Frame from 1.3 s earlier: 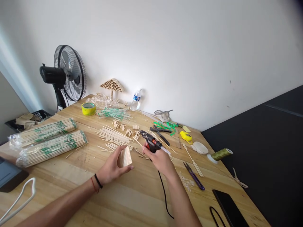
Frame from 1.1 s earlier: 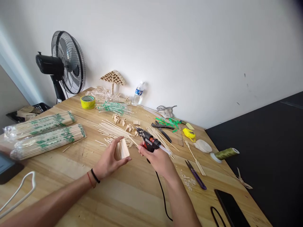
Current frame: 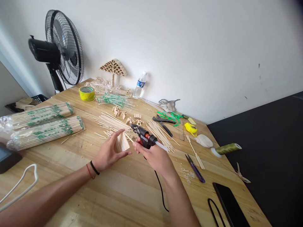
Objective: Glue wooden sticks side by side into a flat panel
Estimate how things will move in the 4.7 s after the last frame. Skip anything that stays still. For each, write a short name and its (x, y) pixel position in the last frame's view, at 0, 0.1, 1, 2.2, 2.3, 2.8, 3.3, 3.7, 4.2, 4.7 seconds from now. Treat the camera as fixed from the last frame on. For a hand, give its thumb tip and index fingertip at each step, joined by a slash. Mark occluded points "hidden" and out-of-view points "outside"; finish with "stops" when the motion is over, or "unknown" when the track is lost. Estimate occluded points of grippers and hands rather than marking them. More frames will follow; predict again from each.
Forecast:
flat panel of wooden sticks: (122, 143) (122, 142) (122, 142) (126, 148) (126, 148) (126, 150) (127, 151) (126, 151) (129, 161) (128, 165)
black hot glue gun: (145, 136) (143, 137) (140, 139) (145, 141) (146, 141) (146, 142) (145, 143) (143, 143) (169, 149) (158, 173)
left hand: (130, 151)/(124, 130) (130, 151)/(124, 130) (130, 151)/(124, 131) (133, 158)/(131, 135) (133, 159)/(131, 136) (133, 160)/(132, 136) (133, 162)/(132, 139) (133, 162)/(131, 139) (131, 172)/(132, 152) (129, 178)/(133, 158)
right hand: (135, 141)/(138, 143) (134, 142)/(136, 144) (131, 145)/(133, 146) (130, 153)/(134, 143) (130, 154)/(134, 144) (131, 155)/(134, 143) (133, 156)/(140, 149) (132, 156)/(139, 150) (154, 149)/(155, 153) (149, 175)/(147, 174)

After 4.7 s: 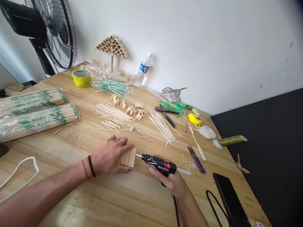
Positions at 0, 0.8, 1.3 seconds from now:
right hand: (150, 167)/(148, 165) (148, 168)/(151, 174) (148, 169)/(150, 173)

